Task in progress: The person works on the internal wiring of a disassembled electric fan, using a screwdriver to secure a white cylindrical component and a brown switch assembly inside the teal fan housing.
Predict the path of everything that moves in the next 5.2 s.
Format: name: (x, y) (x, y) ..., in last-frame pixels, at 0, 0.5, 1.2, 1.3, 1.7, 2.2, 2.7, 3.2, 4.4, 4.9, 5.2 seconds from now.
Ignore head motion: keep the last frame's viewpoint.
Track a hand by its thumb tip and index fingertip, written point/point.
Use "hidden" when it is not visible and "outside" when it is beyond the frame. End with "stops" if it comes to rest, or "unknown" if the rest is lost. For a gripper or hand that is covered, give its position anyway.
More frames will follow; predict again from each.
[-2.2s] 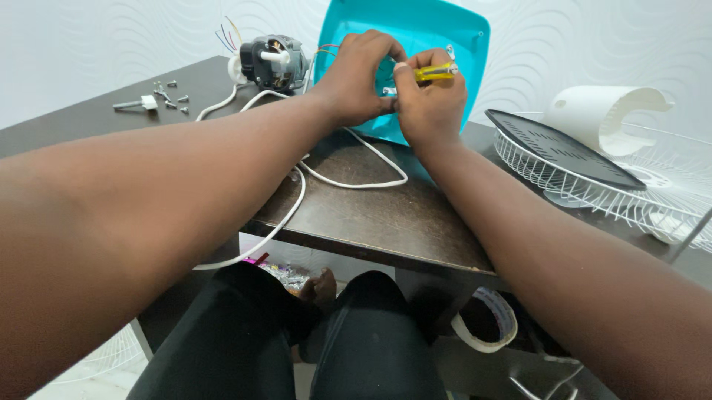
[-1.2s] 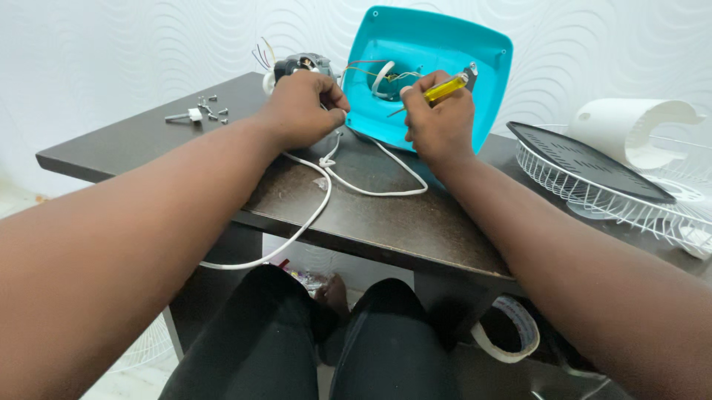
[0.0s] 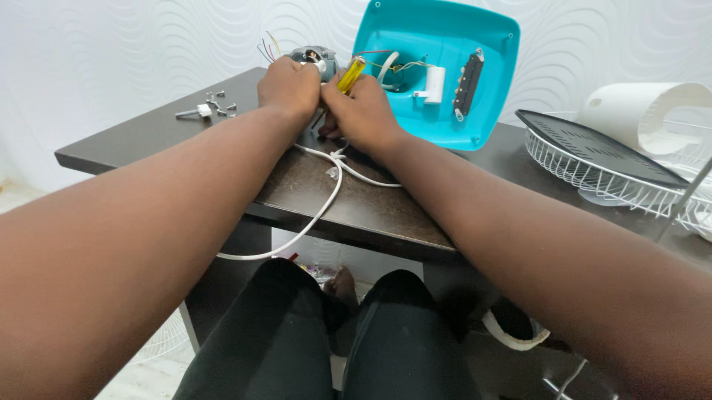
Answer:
yellow-handled screwdriver: (346, 81) (350, 84) (345, 85) (346, 84) (346, 86) (345, 87) (368, 68) (405, 61) (460, 109) (480, 99) (488, 97)
small metal screw: (231, 114) (231, 114) (231, 114) (231, 114) (231, 114) (237, 116) hidden hidden (440, 109) (449, 106) (455, 110)
left hand: (308, 70)/(304, 79) (308, 59)/(306, 69) (198, 79)/(198, 83) (204, 89)/(206, 86) (206, 92)/(218, 81) (233, 119)/(233, 114) (318, 80)/(312, 76) (372, 98)/(368, 91) (434, 102)/(432, 103) (444, 100)/(438, 88) (450, 100)/(446, 89)
right hand: (324, 84)/(323, 105) (323, 86)/(326, 103) (315, 89)/(320, 105) (316, 89)/(321, 107) (317, 90)/(321, 106) (317, 90)/(321, 106) (345, 70)/(347, 96) (387, 65)/(393, 87) (433, 116)/(434, 116) (449, 113)/(450, 108) (454, 111)/(454, 105)

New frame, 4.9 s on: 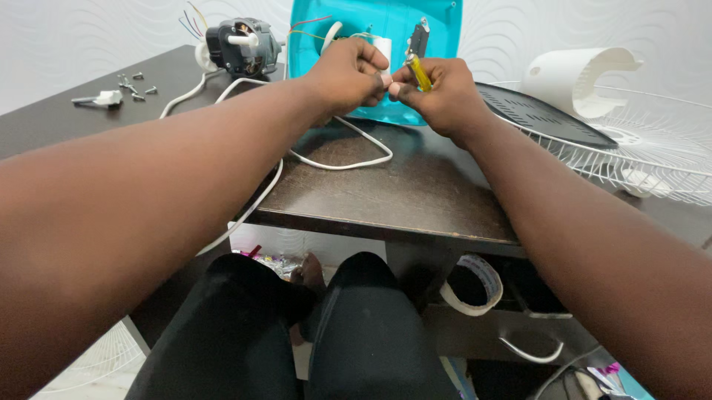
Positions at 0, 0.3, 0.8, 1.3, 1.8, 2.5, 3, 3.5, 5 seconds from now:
yellow-handled screwdriver: (422, 77) (429, 74) (442, 75) (439, 73) (431, 74) (424, 77) (420, 80) stops
small metal screw: (389, 83) (396, 86) (415, 94) (412, 93) hidden hidden hidden hidden hidden
left hand: (388, 79)/(382, 67) (394, 79)/(390, 68) (400, 102)/(406, 39) (405, 94)/(397, 54) (395, 98)/(397, 56) (389, 98)/(398, 56) (379, 87)/(397, 52) stops
right hand: (393, 92)/(394, 87) (397, 89)/(397, 84) (422, 95)/(426, 94) (417, 94)/(421, 93) (414, 91)/(418, 94) (411, 86)/(420, 94) (409, 87)/(423, 87) (401, 89)/(419, 92) (408, 92)/(413, 95)

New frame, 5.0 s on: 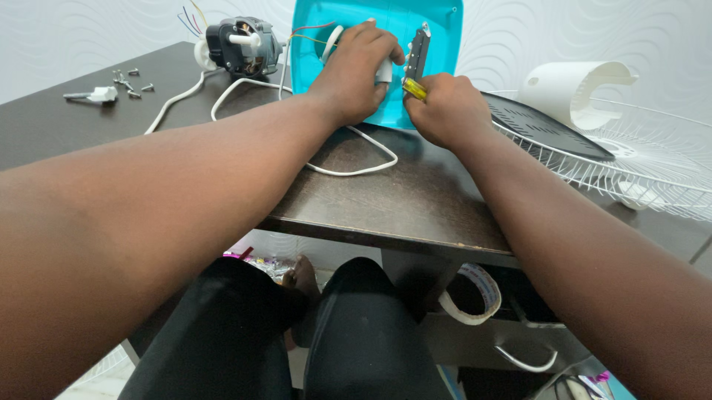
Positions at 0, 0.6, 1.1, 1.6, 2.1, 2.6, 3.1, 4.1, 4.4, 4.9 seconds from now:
yellow-handled screwdriver: (416, 89) (416, 94) (415, 92) (413, 92) (411, 94) (441, 75) (463, 72) (459, 91) stops
right hand: (409, 97)/(413, 100) (408, 103)/(420, 99) (408, 100)/(415, 93) (407, 99)/(416, 99) (403, 102)/(419, 96) (419, 68)/(419, 101) (438, 63)/(432, 100) (458, 60)/(443, 91) (436, 81)/(445, 78) (431, 87)/(440, 88)

